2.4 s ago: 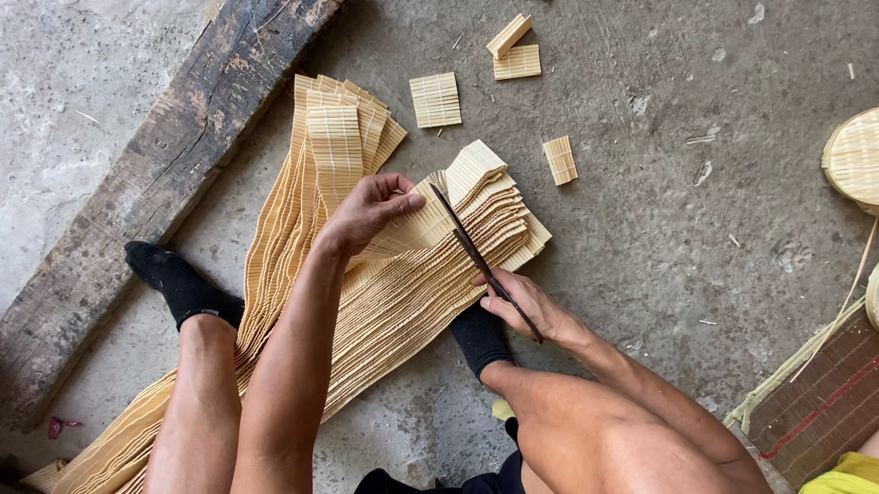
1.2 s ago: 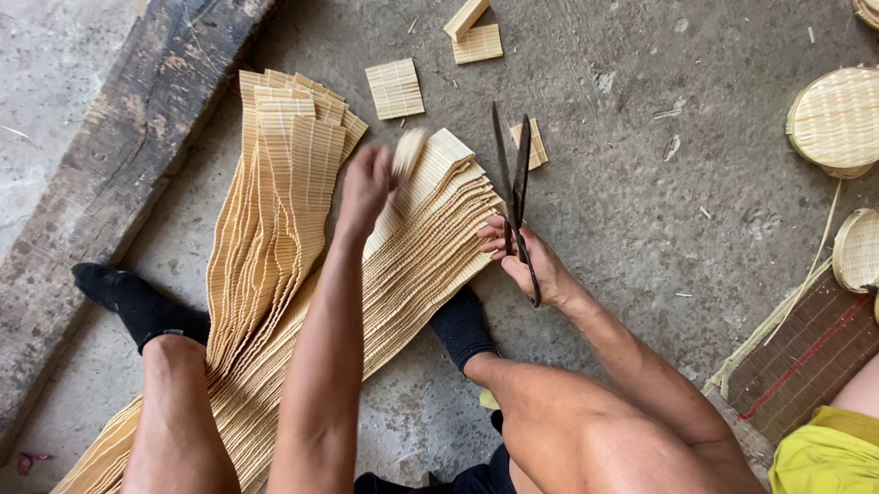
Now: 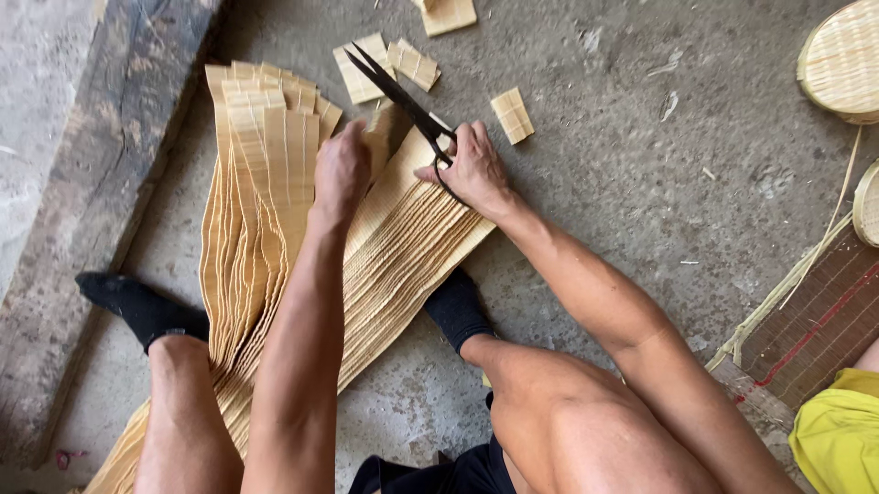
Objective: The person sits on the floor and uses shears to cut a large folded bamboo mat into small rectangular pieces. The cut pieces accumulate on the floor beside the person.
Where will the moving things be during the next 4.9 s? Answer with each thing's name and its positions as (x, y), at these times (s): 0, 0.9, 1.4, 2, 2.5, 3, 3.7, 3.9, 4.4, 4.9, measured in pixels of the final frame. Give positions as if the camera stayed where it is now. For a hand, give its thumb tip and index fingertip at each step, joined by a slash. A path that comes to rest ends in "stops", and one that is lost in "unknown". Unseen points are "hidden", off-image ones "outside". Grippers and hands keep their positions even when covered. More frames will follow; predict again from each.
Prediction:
large black metal shears: (419, 118) (445, 231) (444, 230) (446, 229) (451, 225) (514, 168) (416, 142) (414, 134) (434, 119) (429, 120)
large folded bamboo mat: (391, 254) (355, 304) (353, 304) (354, 299) (357, 301) (384, 257) (386, 272) (404, 286) (399, 276) (397, 275)
small rectangular bamboo piece: hidden hidden hidden hidden (358, 148) (351, 143) (341, 19) stops
left hand: (362, 133)/(367, 119) (365, 185)/(378, 185) (370, 194)/(380, 201) (366, 192)/(373, 198) (369, 196)/(380, 197) (353, 146)/(343, 161) (409, 186)/(400, 150) (423, 195)/(416, 166) (412, 167)/(415, 157) (412, 175)/(415, 168)
right hand: (417, 177)/(457, 145) (444, 262)/(448, 254) (447, 258)/(464, 257) (448, 264)/(454, 256) (460, 251)/(472, 257) (501, 223)/(485, 204) (422, 189)/(456, 163) (432, 192)/(467, 154) (425, 160)/(467, 130) (430, 168)/(467, 135)

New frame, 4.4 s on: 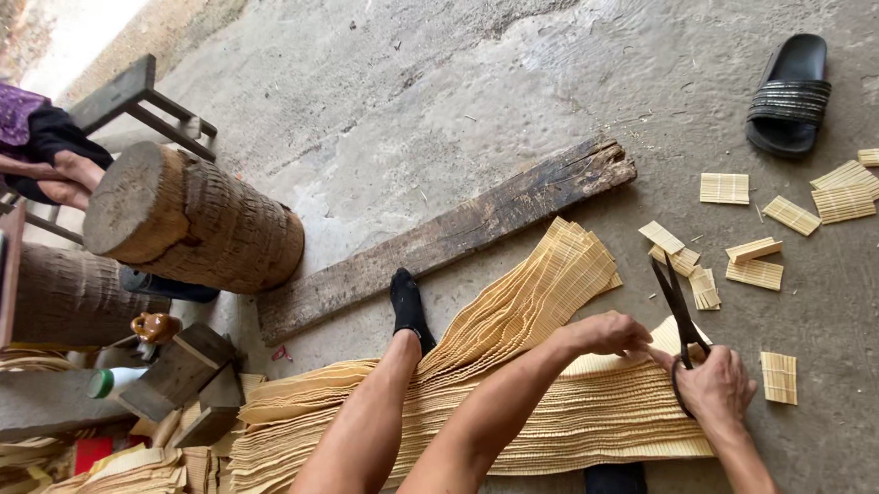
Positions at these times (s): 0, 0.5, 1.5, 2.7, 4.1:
large black metal shears: (685, 329) (681, 327) (690, 311) (677, 392) (687, 419)
large folded bamboo mat: (556, 412) (555, 409) (573, 382) (570, 389) (565, 391)
left hand: (640, 346)/(644, 342) (634, 351)/(636, 349) (617, 286)/(618, 280) (653, 328)/(647, 337) (642, 329)/(639, 336)
right hand: (656, 350)/(707, 358) (655, 358)/(703, 361) (663, 338)/(701, 345) (670, 421)/(674, 432) (674, 443)/(670, 440)

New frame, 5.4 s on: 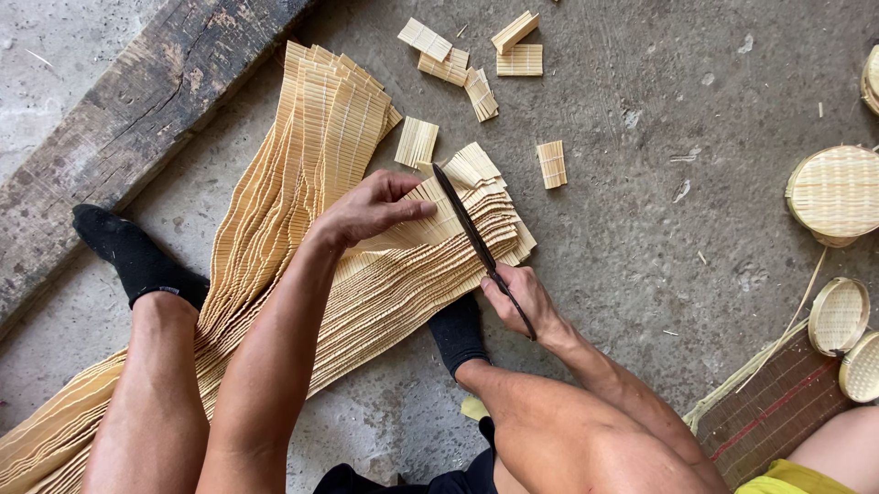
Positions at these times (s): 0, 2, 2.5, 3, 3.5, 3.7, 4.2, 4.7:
large black metal shears: (483, 254) (483, 138) (475, 123) (468, 102) (500, 75) (490, 93) (472, 129) (490, 134)
large folded bamboo mat: (378, 295) (514, 160) (497, 141) (465, 177) (430, 222) (427, 228) (416, 267) (408, 282)
right hand: (483, 281)/(490, 286) (516, 166)/(529, 167) (500, 145)/(515, 156) (445, 127)/(485, 115) (482, 131)/(528, 114) (475, 137)/(512, 126) (469, 169)/(499, 163) (475, 159)/(501, 163)

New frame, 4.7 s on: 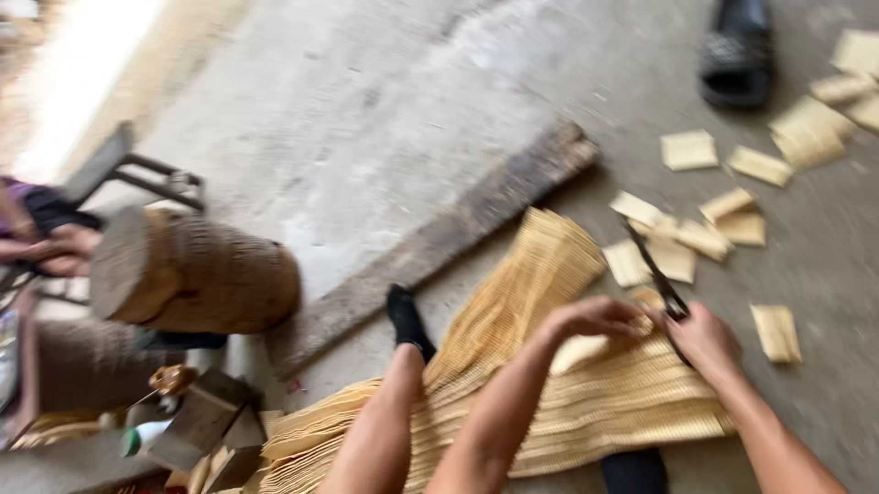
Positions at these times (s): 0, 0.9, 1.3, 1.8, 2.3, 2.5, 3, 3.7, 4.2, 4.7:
large black metal shears: (665, 290) (646, 282) (672, 365) (646, 376) (649, 370) (651, 366) (728, 369) (655, 384) (651, 393) (650, 389)
large folded bamboo mat: (549, 405) (560, 395) (538, 388) (546, 390) (548, 386) (548, 383) (579, 395) (551, 384) (541, 387) (540, 385)
left hand: (633, 334)/(630, 330) (577, 281)/(590, 280) (572, 274)/(580, 280) (602, 300)/(608, 311) (608, 301)/(609, 315) (609, 302)/(608, 316) (646, 319)/(628, 315) (607, 294)/(590, 311) (600, 308)/(604, 317) (599, 316)/(603, 322)
right hand: (642, 308)/(675, 319) (631, 317)/(656, 305) (670, 396)/(695, 397) (636, 398)/(641, 398) (644, 391)/(654, 402) (652, 390)/(661, 404) (706, 396)/(701, 379) (652, 413)/(650, 412) (645, 423)/(642, 419) (651, 414)/(655, 414)

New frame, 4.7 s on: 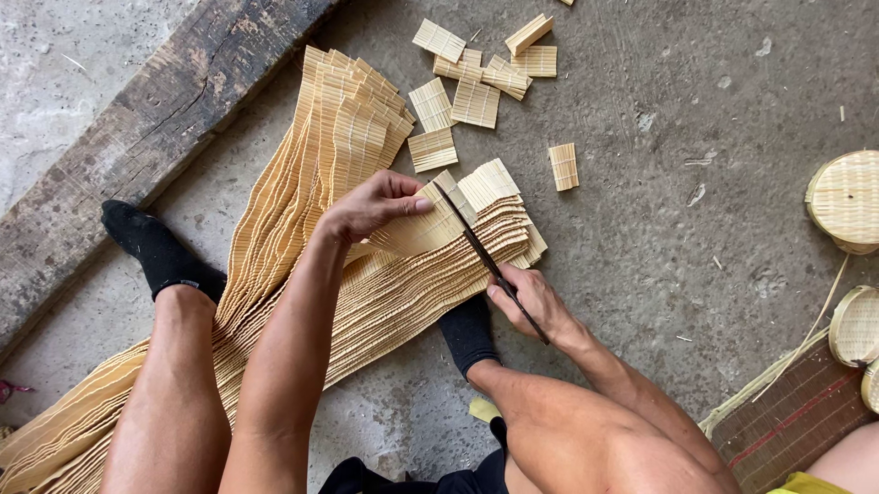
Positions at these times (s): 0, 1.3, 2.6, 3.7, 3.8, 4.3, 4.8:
large black metal shears: (489, 262) (512, 228) (479, 250) (509, 220) (536, 223) (515, 282) (499, 263)
large folded bamboo mat: (385, 299) (416, 288) (388, 287) (415, 275) (412, 278) (406, 286) (396, 291)
left hand: (430, 205)/(436, 207) (457, 189)/(449, 189) (432, 188)/(426, 191) (401, 139)/(398, 130) (436, 172)/(425, 155) (431, 145)/(432, 164) (438, 194)/(440, 199)
right hand: (493, 287)/(496, 283) (505, 245)/(522, 253) (478, 279)/(479, 276) (500, 243)/(505, 245) (521, 248)/(520, 234) (516, 311)/(516, 291) (496, 293)/(499, 289)

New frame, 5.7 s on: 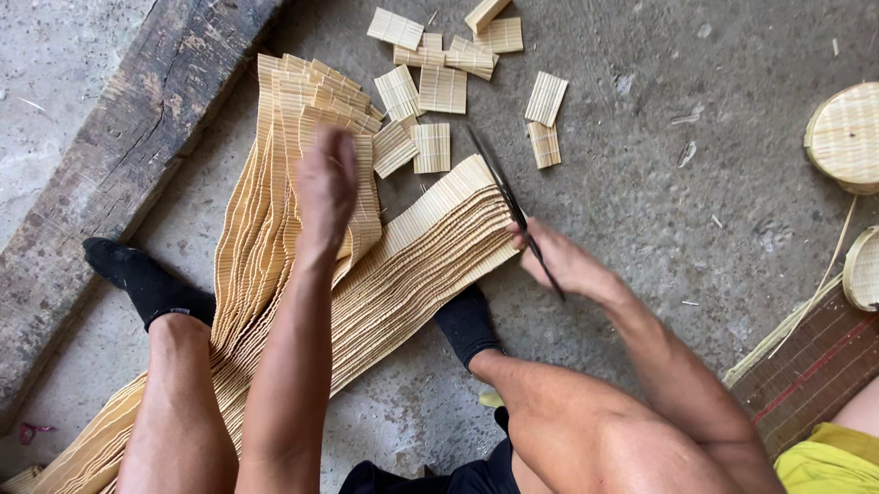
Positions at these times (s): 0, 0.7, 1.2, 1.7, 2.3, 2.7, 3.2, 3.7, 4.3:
large black metal shears: (515, 211) (522, 172) (456, 167) (454, 165) (491, 224) (469, 247) (467, 246) (522, 219) (445, 164)
large folded bamboo mat: (385, 281) (406, 278) (405, 274) (407, 278) (394, 294) (380, 299) (377, 299) (392, 288) (403, 287)
left hand: (359, 149)/(361, 157) (445, 217)/(433, 184) (441, 212)/(439, 183) (441, 194)/(442, 180) (386, 157)/(395, 157) (405, 183)/(408, 198) (411, 190)/(414, 203) (394, 150)/(377, 129) (448, 195)/(446, 185)
right hand: (515, 253)/(517, 242) (510, 194)/(526, 196) (456, 211)/(486, 191) (453, 205)/(483, 187) (498, 257)/(515, 245) (469, 275)/(471, 266) (469, 274)/(476, 270) (508, 263)/(490, 230) (450, 205)/(479, 184)

